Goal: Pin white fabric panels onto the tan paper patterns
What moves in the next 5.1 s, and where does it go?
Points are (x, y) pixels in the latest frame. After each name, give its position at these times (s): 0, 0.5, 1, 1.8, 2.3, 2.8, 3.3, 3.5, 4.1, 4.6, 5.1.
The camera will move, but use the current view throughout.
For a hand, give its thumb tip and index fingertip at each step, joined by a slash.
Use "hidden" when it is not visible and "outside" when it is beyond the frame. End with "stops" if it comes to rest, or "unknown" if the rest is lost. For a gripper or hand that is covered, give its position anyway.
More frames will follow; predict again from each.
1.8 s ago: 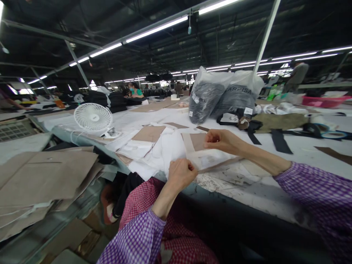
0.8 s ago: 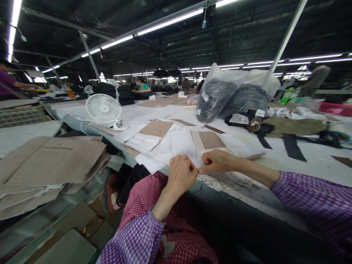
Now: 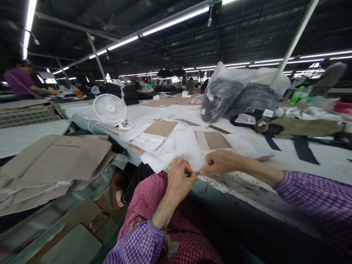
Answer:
tan fabric panel with white pocket lining: (215, 146) (215, 143) (219, 144) (219, 146) (219, 146) (219, 142) (223, 141) (223, 141) (224, 142) (212, 128) (215, 113)
translucent cream strip: (202, 145) (210, 148) (208, 142) (208, 143) (208, 143) (208, 140) (211, 139) (211, 138) (211, 141) hidden hidden
left hand: (191, 172)/(192, 176) (200, 169)/(202, 173) (200, 175)/(204, 170) (197, 169)/(196, 175) (190, 167)/(190, 165) (200, 174)/(203, 166) (200, 160)/(201, 164) (199, 173)/(204, 170) (200, 175)/(203, 176) (187, 117)/(187, 113) (182, 125)/(172, 118)
right hand: (200, 172)/(215, 167) (220, 148)/(226, 149) (205, 169)/(208, 169) (206, 169)/(208, 169) (201, 171)/(208, 168) (202, 162)/(207, 164) (207, 175)/(205, 162) (208, 171)/(208, 166) (210, 169)/(209, 170) (228, 128)/(229, 134) (225, 63)/(227, 78)

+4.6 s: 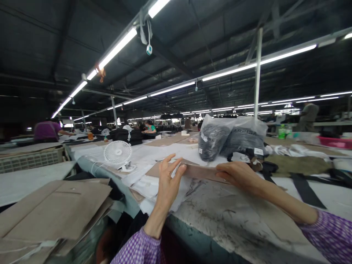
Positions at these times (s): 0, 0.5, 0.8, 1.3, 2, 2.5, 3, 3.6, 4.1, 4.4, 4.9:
tan fabric panel with white pocket lining: (205, 172) (202, 162) (190, 173) (172, 169) (51, 208) stops
tan fabric panel with white pocket lining: (154, 172) (154, 172) (154, 172) (154, 172) (154, 172) (166, 175) (164, 146) (188, 118) (194, 252) (192, 258) outside
left hand: (182, 165)/(182, 160) (179, 171)/(171, 163) (163, 173)/(159, 168) (128, 177)/(126, 172) (84, 187)/(83, 183) (143, 190)/(147, 191) (155, 184)/(155, 177) (169, 181)/(166, 174) (133, 196)/(160, 199) (151, 232)/(159, 211) (187, 227)/(183, 213)
right hand: (219, 172)/(222, 177) (202, 131)/(207, 138) (197, 121)/(189, 134) unknown

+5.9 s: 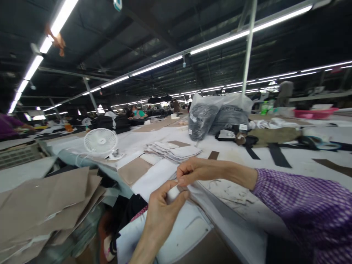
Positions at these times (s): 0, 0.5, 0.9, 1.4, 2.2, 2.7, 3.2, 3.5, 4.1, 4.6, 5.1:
tan fabric panel with white pocket lining: (206, 235) (181, 221) (204, 224) (198, 234) (172, 255) (173, 254) (173, 254) (177, 252) (189, 251) (184, 250) (194, 231)
translucent cream strip: hidden (245, 175) (243, 179) (218, 175) (194, 234) (195, 232) (195, 233) (198, 233) (208, 231) (220, 225) (215, 203)
left hand: (192, 190)/(190, 192) (159, 182)/(156, 194) (186, 190)/(181, 203) (177, 182)/(173, 200) (160, 187)/(182, 204) (158, 189)/(181, 204) (160, 190)/(182, 209) (177, 198)/(180, 213) (181, 204)/(185, 209) (131, 197)/(146, 200) (150, 212)/(152, 216)
right hand: (179, 186)/(186, 188) (228, 162)/(227, 163) (221, 166)/(223, 164) (205, 161)/(204, 161) (182, 223)/(182, 231) (182, 216)/(181, 224) (183, 215)/(183, 226) (183, 216)/(182, 223) (183, 206)/(182, 199) (188, 203)/(198, 204) (183, 170)/(183, 169)

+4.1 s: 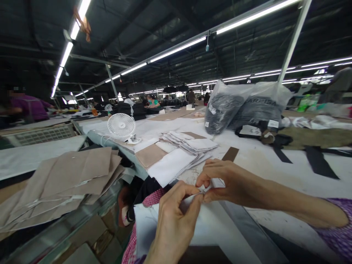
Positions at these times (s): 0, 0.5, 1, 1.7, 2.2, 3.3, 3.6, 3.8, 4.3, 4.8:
tan fabric panel with white pocket lining: (209, 243) (207, 241) (211, 223) (217, 250) (221, 244) (207, 245) (209, 245) (212, 245) (212, 242) (209, 237)
translucent cream strip: (228, 227) (248, 227) (235, 201) hidden hidden hidden hidden hidden (249, 233) (248, 222)
left hand: (199, 195)/(203, 201) (151, 180)/(164, 185) (167, 197)/(168, 201) (185, 199)/(185, 205) (183, 203)/(184, 202) (173, 207)/(176, 209) (174, 207)/(176, 209) (175, 211)/(174, 210) (173, 207)/(173, 202) (171, 194)/(168, 197)
right hand: (201, 197)/(200, 191) (211, 197)/(221, 199) (201, 162)/(200, 161) (194, 204)/(196, 212) (198, 202)/(192, 205) (182, 198)/(179, 211) (188, 199)/(188, 211) (187, 207)/(186, 212) (185, 206)/(184, 208) (178, 190)/(190, 193)

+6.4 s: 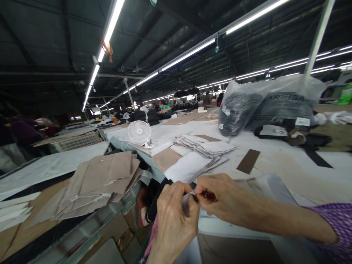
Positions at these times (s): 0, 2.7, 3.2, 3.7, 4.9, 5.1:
tan fabric panel with white pocket lining: (234, 238) hidden (248, 204) (245, 203) (249, 214) (250, 225)
translucent cream strip: hidden (314, 188) (302, 166) hidden (266, 197) (254, 204)
right hand: (205, 196)/(201, 201) (286, 157)/(295, 159) (287, 149)/(293, 156) unknown

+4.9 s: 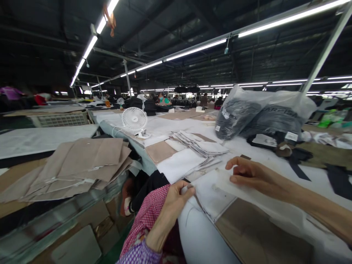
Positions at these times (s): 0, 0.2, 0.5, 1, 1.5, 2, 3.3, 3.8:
tan fabric panel with white pocket lining: (239, 216) (240, 226) (234, 236) (236, 235) (238, 234) (240, 235) (253, 234) (253, 220)
translucent cream strip: (259, 202) (250, 207) (225, 241) (215, 246) (215, 244) (216, 245) (223, 244) (222, 230)
left hand: (196, 188)/(193, 193) (198, 191)/(195, 195) (197, 188)/(195, 207) (190, 186)/(201, 210) (192, 192)/(200, 217) (199, 204)/(199, 216) (202, 203)/(200, 217) (156, 181)/(170, 180)
right hand: (228, 174)/(227, 172) (227, 185)/(227, 187) (211, 227)/(210, 237) (210, 220)/(202, 228) (208, 217)/(199, 222) (209, 215)/(203, 224) (201, 216)/(203, 208) (200, 207)/(210, 201)

